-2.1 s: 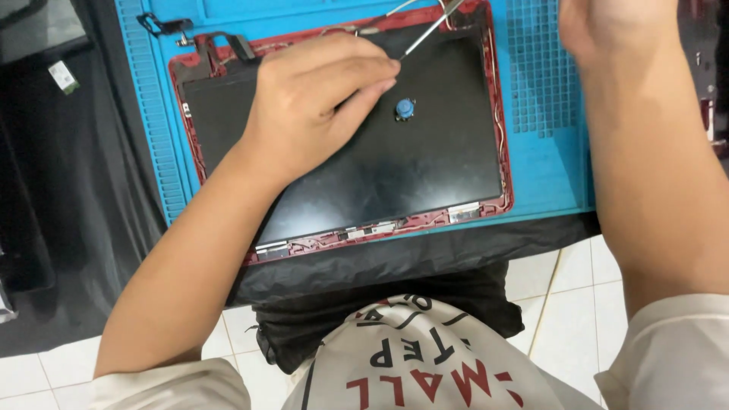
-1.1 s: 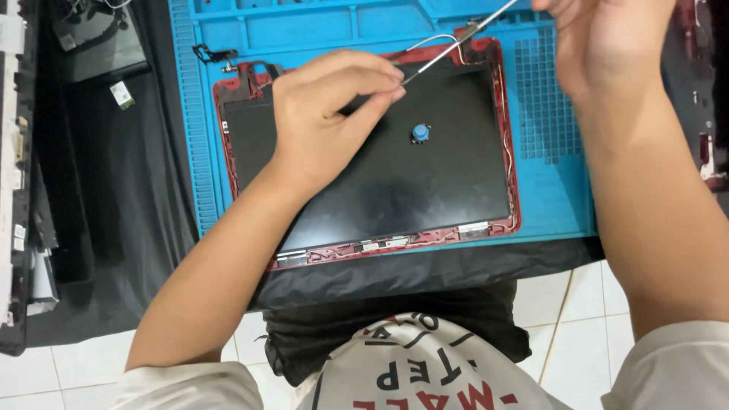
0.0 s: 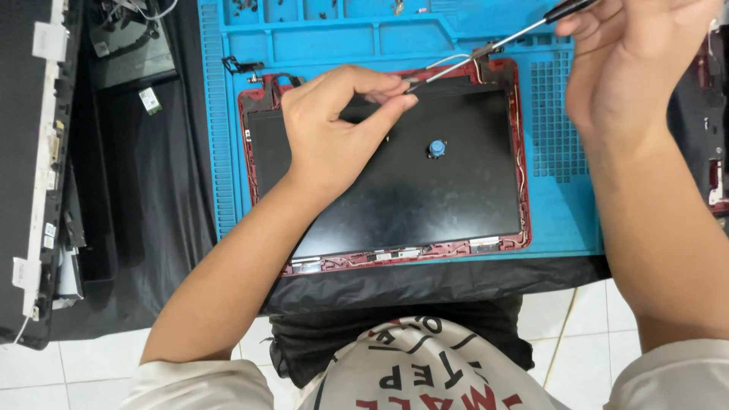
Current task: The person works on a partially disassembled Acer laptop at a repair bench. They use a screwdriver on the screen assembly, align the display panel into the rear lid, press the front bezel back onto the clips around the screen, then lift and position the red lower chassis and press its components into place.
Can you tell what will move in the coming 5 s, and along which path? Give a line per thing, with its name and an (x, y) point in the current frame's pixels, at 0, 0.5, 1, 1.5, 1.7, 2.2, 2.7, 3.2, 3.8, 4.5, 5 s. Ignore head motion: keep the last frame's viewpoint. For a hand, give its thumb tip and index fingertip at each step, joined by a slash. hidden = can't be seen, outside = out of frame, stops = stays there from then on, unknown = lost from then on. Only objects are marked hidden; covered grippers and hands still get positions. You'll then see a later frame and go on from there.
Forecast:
black-handled screwdriver: (526, 30) (528, 32) (532, 30) (535, 31) (534, 33) (528, 29) (522, 30) (552, 13) (605, 32) (583, 43) (579, 62)
left hand: (408, 96)/(394, 83) (404, 96)/(391, 79) (407, 96)/(389, 83) (407, 96)/(389, 86) (405, 94)/(386, 88) (401, 90)/(385, 81) (401, 89)/(387, 80) (425, 110)/(400, 60) (428, 166)/(433, 112) stops
right hand: outside/(615, 1) outside/(606, 2) outside outside outside outside outside/(608, 6) outside/(652, 2) outside outside/(692, 10) (668, 11)/(680, 5)

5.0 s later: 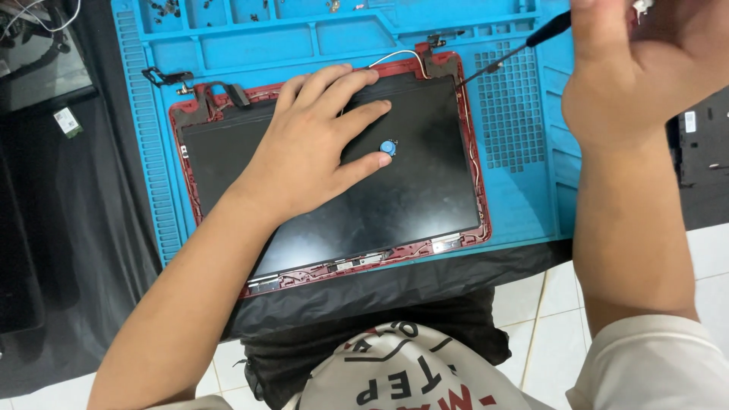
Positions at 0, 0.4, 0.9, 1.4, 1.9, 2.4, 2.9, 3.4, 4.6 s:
black-handled screwdriver: (524, 47) (520, 44) (523, 36) (513, 32) (512, 30) (526, 44) (538, 56) stops
small blue magnet with screws: (388, 148) (388, 148) (388, 148) (388, 148) (388, 148) (384, 145) (318, 57) (295, 47) (302, 14)
left hand: (383, 164)/(382, 109) (382, 164)/(381, 109) (381, 164)/(380, 109) (381, 164)/(381, 110) (378, 169)/(388, 117) (379, 164)/(384, 138) (323, 74)/(311, 45) (293, 56)/(283, 42) (349, 95)/(340, 31)
right hand: outside (595, 16)/outside (612, 21)/(601, 30) (608, 6)/(575, 28) (587, 7)/(589, 31) (613, 0)/(599, 7) (502, 18)/(514, 9) (447, 45)/(447, 25) outside

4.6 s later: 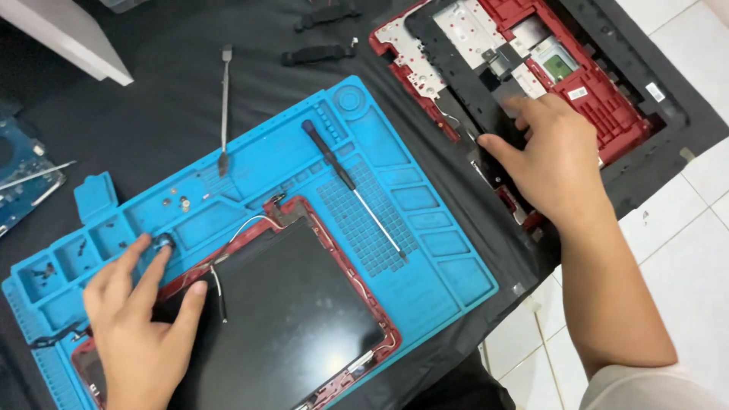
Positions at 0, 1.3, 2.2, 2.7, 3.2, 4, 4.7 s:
black Acer screen bezel: (535, 74) (211, 387) (228, 382) (241, 376) (220, 393) (312, 306) (277, 331)
left hand: (199, 288)/(165, 252) outside outside/(21, 396) outside/(62, 390) outside/(38, 391) outside outside
right hand: (485, 141)/(510, 100) outside/(327, 394) outside outside outside outside/(383, 370) (362, 371)/(305, 369)

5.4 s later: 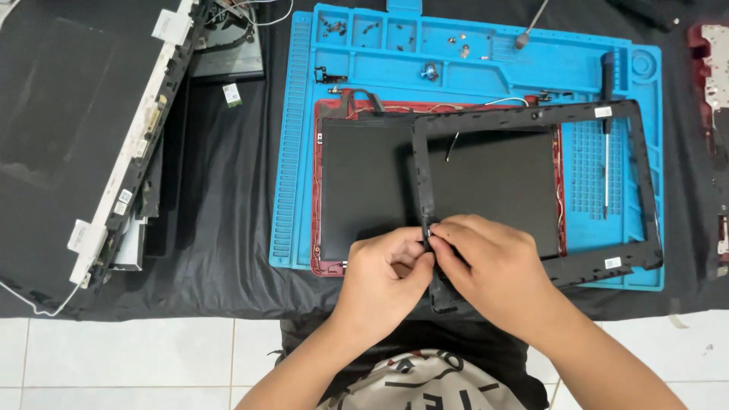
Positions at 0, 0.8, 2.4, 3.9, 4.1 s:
black Acer screen bezel: (538, 196) (528, 196) (622, 245) (495, 284) (460, 230)
left hand: (430, 256)/(437, 242) (425, 258)/(430, 253) (421, 242)/(407, 164) (411, 332)/(426, 314) (399, 312)/(413, 287)
right hand: (435, 242)/(439, 229) (433, 246)/(434, 232) outside (617, 249)/(597, 180) (622, 244)/(618, 202)

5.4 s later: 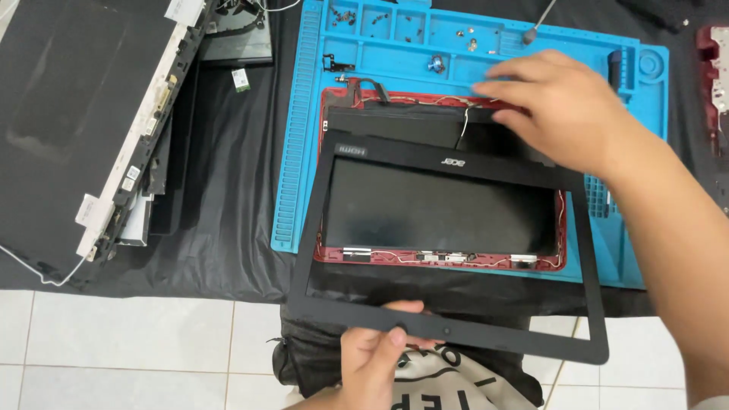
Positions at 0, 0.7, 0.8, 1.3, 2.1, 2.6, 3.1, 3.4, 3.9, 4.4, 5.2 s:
black Acer screen bezel: (450, 239) (445, 239) (447, 236) (448, 233) (449, 232) (448, 231) (445, 228) (444, 226) (443, 227) (443, 226) (449, 209)
thin white antenna wire: (468, 109) (515, 52) (512, 48) (491, 80) (499, 88) (493, 89) (493, 99) stops
left hand: (399, 329)/(417, 307) (397, 333)/(415, 307) (399, 330)/(416, 306) (403, 327)/(419, 303) (403, 324)/(419, 301) (402, 323)/(419, 301) (402, 320)/(420, 297) (401, 318)/(419, 295) (402, 319)/(419, 294) (402, 316)/(418, 293) (411, 296)/(428, 273)
right hand: (504, 115)/(490, 85) (529, 72)/(530, 57) (523, 69)/(525, 55) (542, 112)/(547, 93) (538, 100)/(546, 101) (543, 103)/(539, 92) (508, 117)/(499, 102) (463, 129)/(455, 111) (460, 118)/(448, 111) (458, 130)/(449, 113) (508, 325)/(498, 269)

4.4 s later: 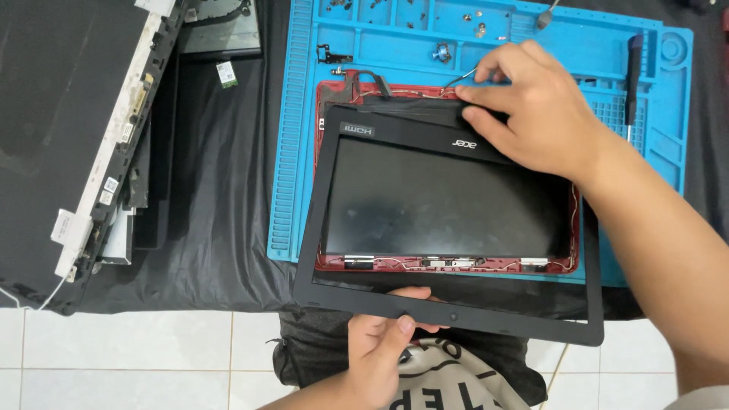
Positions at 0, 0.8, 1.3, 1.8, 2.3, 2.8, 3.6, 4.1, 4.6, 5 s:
black Acer screen bezel: (453, 222) (461, 205) (459, 204) (464, 194) (454, 191) stops
thin white antenna wire: (467, 75) (467, 75) (467, 75) (467, 75) (467, 75) (467, 75) (470, 84) (527, 81) stops
left hand: (408, 318)/(425, 292) (418, 298)/(437, 273) (384, 316)/(390, 269) (362, 329)/(377, 285) (339, 254)/(319, 199) (347, 176)/(337, 113) (342, 173)/(341, 111) (342, 173)/(342, 113) (342, 171)/(337, 106) (344, 171)/(324, 100)
right hand: (473, 115)/(464, 96) (522, 331)/(513, 272) (507, 313)/(495, 284) (510, 299)/(507, 273) (498, 295)/(505, 269) (496, 138)/(491, 108) (477, 90)/(470, 81) (400, 115)/(406, 81) (402, 84)/(371, 73) (408, 82)/(390, 86)

